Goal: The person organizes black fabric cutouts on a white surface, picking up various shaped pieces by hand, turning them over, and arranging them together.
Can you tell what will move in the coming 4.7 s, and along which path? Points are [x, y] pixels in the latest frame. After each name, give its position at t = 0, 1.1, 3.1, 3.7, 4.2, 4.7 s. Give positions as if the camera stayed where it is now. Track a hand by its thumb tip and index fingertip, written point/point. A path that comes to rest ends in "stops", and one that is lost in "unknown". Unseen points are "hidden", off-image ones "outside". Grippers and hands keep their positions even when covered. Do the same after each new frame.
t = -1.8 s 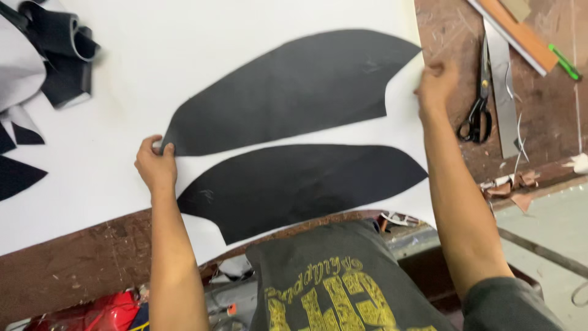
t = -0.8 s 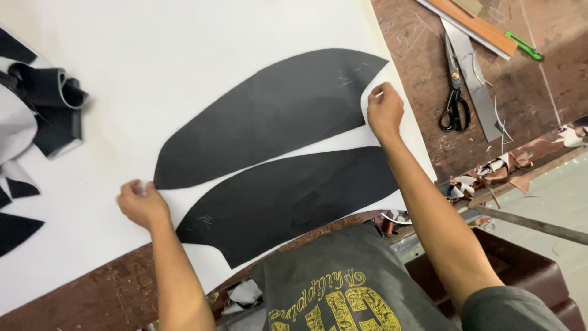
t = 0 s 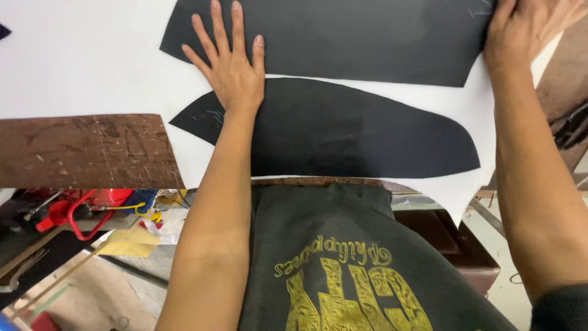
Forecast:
left hand: [259, 38]/[236, 6] [166, 178]/[138, 166] unknown
right hand: outside [247, 60]/[244, 32] [17, 71]/[11, 47] [0, 50]/outside [12, 43]/[6, 21] [13, 29]/[9, 7]

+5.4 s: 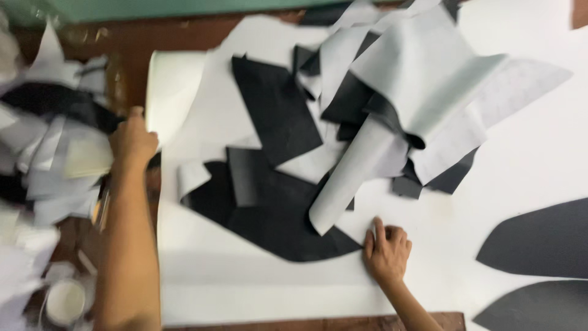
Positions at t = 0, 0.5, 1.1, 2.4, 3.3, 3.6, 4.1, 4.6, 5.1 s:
narrow tapered black fabric cutout: [266, 216] [266, 216] [266, 216] [265, 248] [368, 292] [370, 298] [346, 265] [368, 281] [376, 285]
long white foam strip: [165, 101] [194, 100] [229, 99] stops
right hand: [368, 231]/[376, 215] [375, 246]/[382, 230] [383, 246]/[385, 229] [330, 247]/[348, 236] [472, 265]/[472, 261] [470, 260]/[476, 259] [457, 276]/[467, 269] [435, 261]/[449, 258] [455, 275]/[467, 266]

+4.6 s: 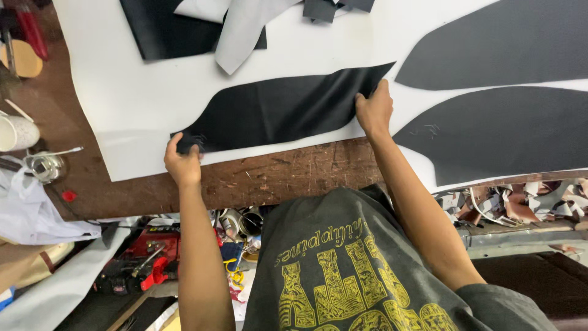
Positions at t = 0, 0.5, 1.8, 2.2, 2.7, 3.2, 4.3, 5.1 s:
narrow tapered black fabric cutout: [280, 110] [288, 114] [283, 115] [276, 110] [288, 120] [284, 115] [278, 118] [268, 120]
left hand: [196, 149]/[181, 138] [200, 153]/[187, 147] [189, 152]/[173, 141] [177, 139]/[172, 139] [245, 127]/[232, 111] [215, 143]/[193, 130] [208, 138]/[190, 134] [180, 138]/[164, 124]
right hand: [360, 94]/[375, 90] [375, 103]/[390, 94] [359, 99]/[372, 73] [377, 77]/[386, 67] [376, 88]/[378, 67] [378, 109]/[384, 76] [378, 101]/[384, 98] [363, 109]/[366, 106]

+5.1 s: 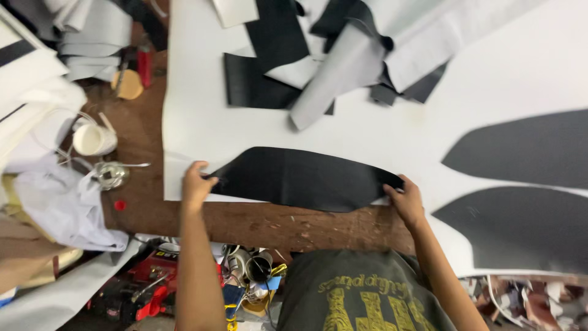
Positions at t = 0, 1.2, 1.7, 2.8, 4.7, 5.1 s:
narrow tapered black fabric cutout: [299, 178] [392, 168] [380, 143] [367, 162] [479, 122] [411, 106]
rectangular black fabric piece: [335, 78] [335, 78] [340, 65] [232, 130] [285, 147] [317, 163]
left hand: [216, 179]/[206, 165] [289, 140]/[282, 121] [301, 98]/[304, 78] [183, 156]/[194, 143] [339, 175]/[354, 149] [327, 196]/[334, 173]
right hand: [385, 186]/[388, 183] [403, 166]/[401, 155] [406, 152]/[403, 173] [295, 143]/[293, 127] [491, 100]/[495, 100] [409, 187]/[420, 185]

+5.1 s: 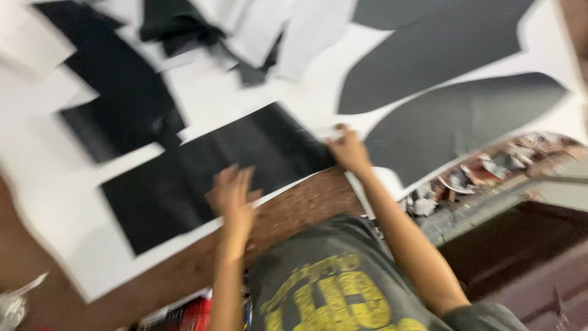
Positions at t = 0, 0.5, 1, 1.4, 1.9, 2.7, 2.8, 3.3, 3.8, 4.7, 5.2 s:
rectangular black fabric piece: [221, 175] [225, 169] [219, 158] [218, 171] [220, 164] [220, 156] [224, 161] [221, 167] [234, 179] stops
left hand: [254, 196]/[245, 173] [150, 220]/[133, 219] [146, 231]/[114, 231] [152, 237]/[120, 238] [138, 249]/[111, 250] [132, 236]/[109, 237] [142, 235]/[104, 224] [140, 240]/[123, 228] [123, 242]/[96, 240] [244, 177]/[225, 159] [175, 210]/[151, 201]
right hand: [326, 138]/[336, 127] [304, 136]/[302, 108] [318, 115]/[317, 84] [322, 120]/[320, 92] [323, 120]/[322, 93] [325, 115]/[329, 112] [325, 115]/[329, 114] [329, 116]/[333, 115] [335, 113]/[341, 104] [252, 169]/[236, 152] [292, 113]/[290, 95]

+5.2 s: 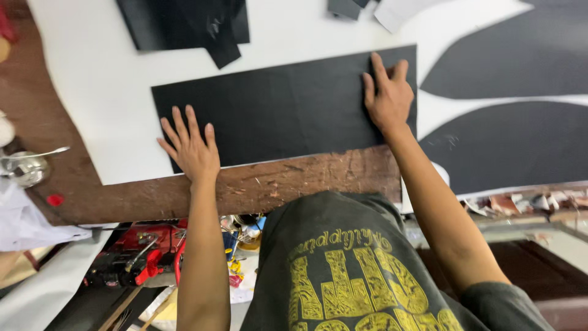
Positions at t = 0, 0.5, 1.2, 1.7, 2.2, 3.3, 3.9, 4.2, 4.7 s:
black fabric cutout with tab: [198, 23] [198, 23] [198, 23] [93, 20] [96, 88] [84, 87] [140, 71] outside outside
left hand: [210, 127]/[189, 109] [193, 172]/[168, 169] [176, 173]/[159, 164] [140, 133]/[161, 120] [121, 60]/[111, 11] [62, 5]/outside [115, 86]/[124, 66] outside [160, 117]/[159, 106]
right hand: [367, 76]/[376, 55] [366, 67]/[369, 50] [289, 78]/[300, 59] [191, 136]/[199, 145] [154, 209]/[159, 188] [125, 200]/[139, 202] [132, 103]/[146, 89] outside [194, 24]/outside

